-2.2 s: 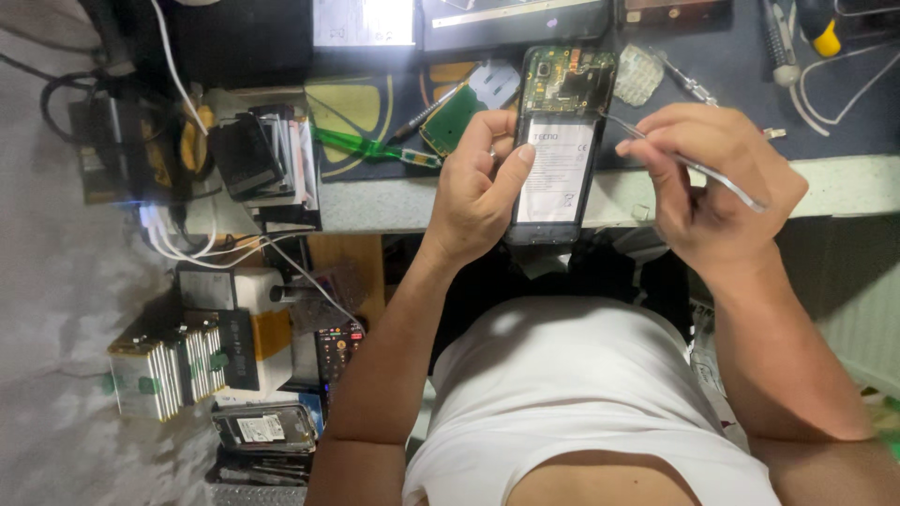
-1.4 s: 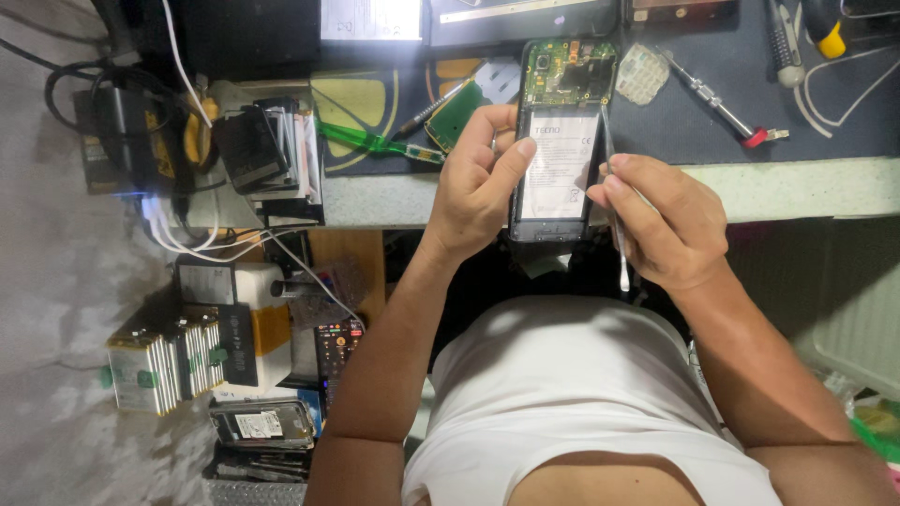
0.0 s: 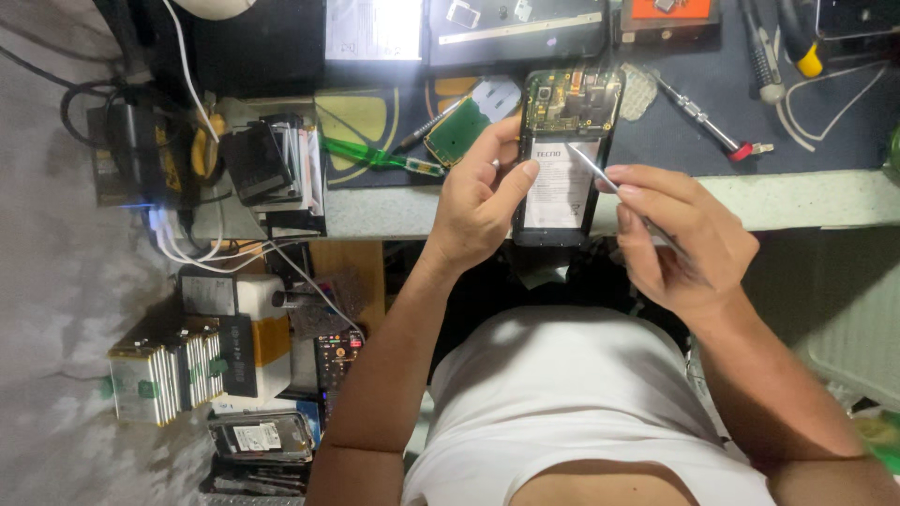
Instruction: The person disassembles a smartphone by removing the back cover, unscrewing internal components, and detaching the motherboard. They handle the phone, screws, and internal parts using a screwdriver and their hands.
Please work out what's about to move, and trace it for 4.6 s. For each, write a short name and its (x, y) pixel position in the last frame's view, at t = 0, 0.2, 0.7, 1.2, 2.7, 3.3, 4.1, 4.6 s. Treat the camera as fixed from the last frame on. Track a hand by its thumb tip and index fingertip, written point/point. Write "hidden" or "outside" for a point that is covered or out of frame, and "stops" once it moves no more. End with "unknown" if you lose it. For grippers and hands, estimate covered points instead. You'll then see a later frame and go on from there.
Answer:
opened black smartphone with white battery: (565, 159) (563, 162) (565, 163) (566, 160) (557, 160) (551, 165) stops
green smartphone motherboard: (574, 101) (571, 103) (575, 102) (573, 103) (555, 110) (547, 109) (546, 107) (554, 109)
thin metal pry tool: (636, 208) (659, 217) (659, 215) (616, 212) (522, 236) (543, 226) (617, 126) hidden
left hand: (534, 166)/(541, 120) (533, 167)/(540, 120) (535, 168)/(541, 122) (538, 170)/(543, 127) (519, 149)/(525, 121) (511, 138)/(516, 134) (509, 141)/(522, 124) (520, 145)/(526, 128)
right hand: (626, 194)/(628, 182) (640, 194)/(645, 184) (639, 192)/(644, 182) (599, 189)/(602, 179) (519, 247)/(525, 211) (543, 231)/(538, 208) (625, 145)/(636, 125) (587, 153)/(615, 103)

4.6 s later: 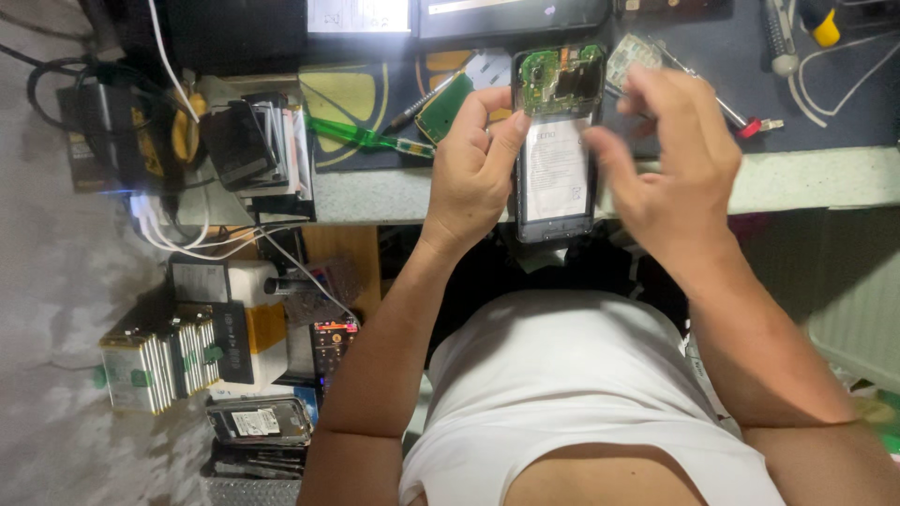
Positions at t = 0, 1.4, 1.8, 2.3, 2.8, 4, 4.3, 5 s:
opened black smartphone with white battery: (557, 143) (557, 154) (564, 151) (564, 153) (556, 147) (560, 160) (558, 154) (556, 166)
green smartphone motherboard: (560, 80) (573, 117) (559, 111) (561, 114) (535, 90) (462, 75) (457, 75) (563, 110)
left hand: (523, 119)/(530, 101) (522, 125)/(547, 98) (548, 129)/(560, 117) (550, 130)/(560, 116) (527, 115)/(542, 108) (458, 109)/(471, 98) (461, 101)/(481, 92) (553, 154)/(530, 67)
right hand: (594, 127)/(627, 72) (573, 142)/(589, 86) (587, 136)/(617, 90) (597, 130)/(613, 138) (569, 174)/(615, 147) (609, 207)/(590, 139) (609, 200)/(594, 133) (597, 138)/(606, 91)

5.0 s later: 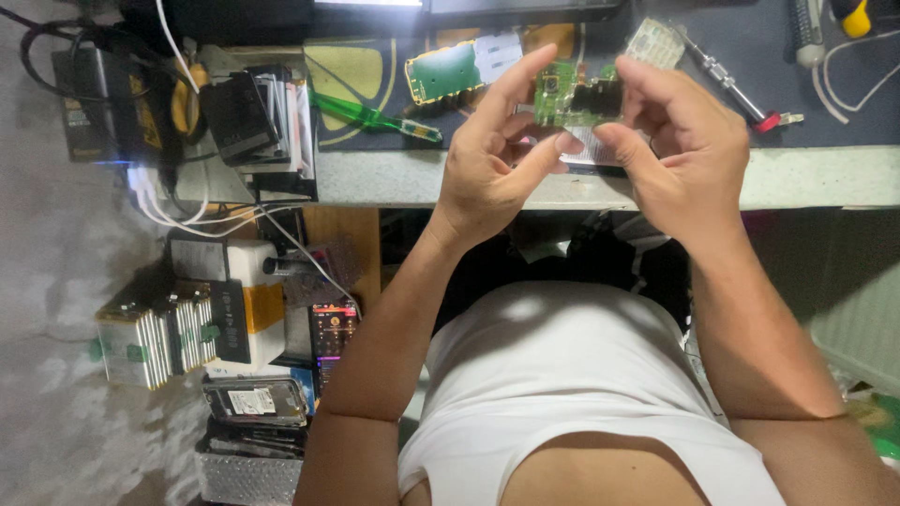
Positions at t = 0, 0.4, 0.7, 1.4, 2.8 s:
green smartphone motherboard: (578, 96) (586, 92) (571, 96) (599, 108) (591, 103)
left hand: (566, 141)/(547, 49) (570, 142)/(554, 56) (567, 142)/(544, 53) (563, 141)/(569, 104) (555, 129)/(563, 78)
right hand: (610, 126)/(623, 78) (630, 106)/(599, 130) (609, 124)/(580, 150) (627, 108)/(624, 107) (641, 114)/(618, 105)

